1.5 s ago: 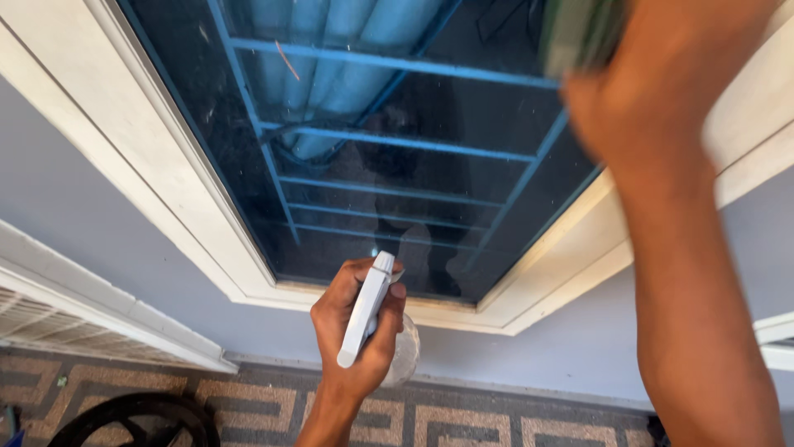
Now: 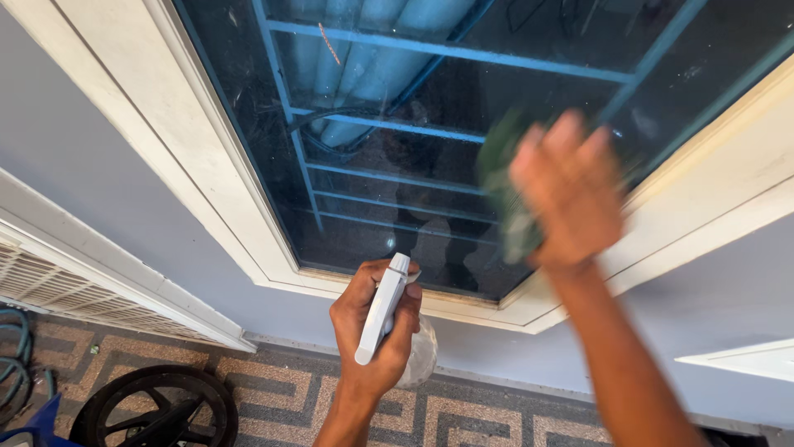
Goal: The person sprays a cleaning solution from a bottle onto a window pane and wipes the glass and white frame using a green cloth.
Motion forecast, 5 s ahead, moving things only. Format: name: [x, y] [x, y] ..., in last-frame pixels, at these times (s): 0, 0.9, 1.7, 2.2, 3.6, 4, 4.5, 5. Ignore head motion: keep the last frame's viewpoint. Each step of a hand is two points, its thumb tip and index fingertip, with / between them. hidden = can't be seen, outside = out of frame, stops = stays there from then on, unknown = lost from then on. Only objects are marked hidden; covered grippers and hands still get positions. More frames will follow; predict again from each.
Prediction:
clear spray bottle with white trigger head: [396, 320] [397, 321] [380, 321] [376, 320] [381, 319] [382, 321] [398, 319] [404, 317]
green checked cloth: [521, 184] [588, 60] [479, 192] hidden [532, 66] [451, 247] [617, 229] [513, 320]
left hand: [409, 294]/[414, 273] [408, 293]/[411, 272] [391, 282]/[391, 270] [387, 286]/[388, 273] [393, 288]/[393, 271] [394, 285]/[394, 271] [410, 285]/[413, 270] [418, 284]/[419, 267]
right hand: [522, 183]/[520, 160] [525, 38]/[514, 18] [466, 176]/[462, 164] unknown

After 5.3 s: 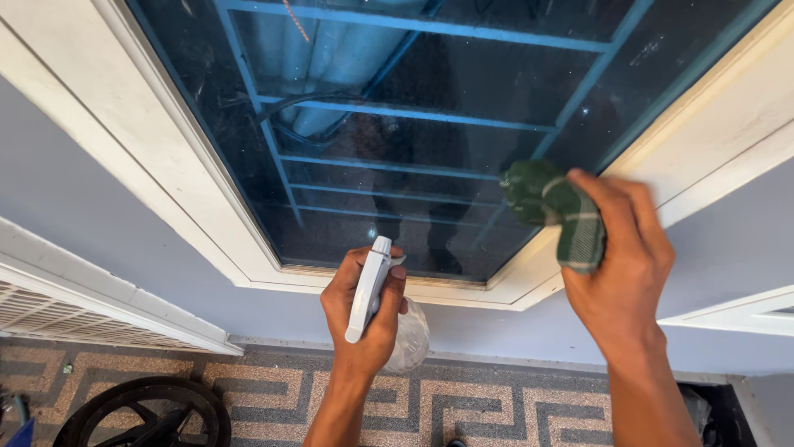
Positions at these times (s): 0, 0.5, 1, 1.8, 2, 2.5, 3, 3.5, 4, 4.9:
clear spray bottle with white trigger head: [383, 304] [385, 306] [386, 305] [404, 309] [418, 313] [450, 307] [387, 323] [312, 342] [252, 360] [198, 362]
green checked cloth: [556, 209] [625, 103] [623, 108] [662, 81] [662, 81] [678, 77] [649, 77] [587, 72] [507, 73] [476, 26]
left hand: [398, 272]/[398, 255] [401, 270]/[401, 257] [402, 272]/[402, 257] [422, 282]/[429, 260] [438, 284]/[443, 264] [471, 274]/[472, 257] [392, 293]/[400, 265] [314, 310]/[311, 285] [261, 326]/[264, 304] [218, 323]/[206, 298]
right hand: [572, 219]/[570, 178] [586, 126]/[612, 91] [545, 146]/[627, 89] [570, 120]/[672, 50] [576, 114]/[668, 49] [621, 108]/[677, 47] [596, 103]/[655, 51] [558, 115]/[619, 53] [482, 111]/[527, 50] [475, 66]/[501, 15]

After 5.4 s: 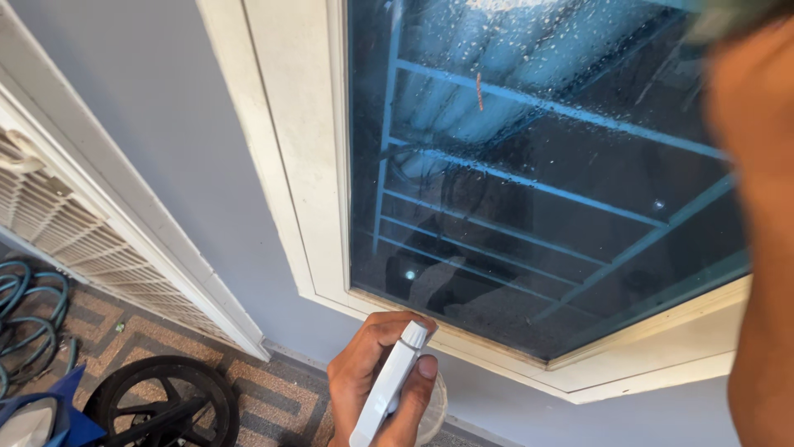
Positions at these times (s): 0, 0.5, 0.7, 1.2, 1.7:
clear spray bottle with white trigger head: [397, 389] [444, 382] [451, 358] [486, 305] [486, 316]
green checked cloth: [739, 141] [703, 95] [720, 161] [673, 193] [702, 20]
left hand: [431, 353]/[424, 334] [476, 349]/[474, 330] [479, 321]/[477, 302] [531, 265]/[530, 239] [535, 275]/[530, 248]

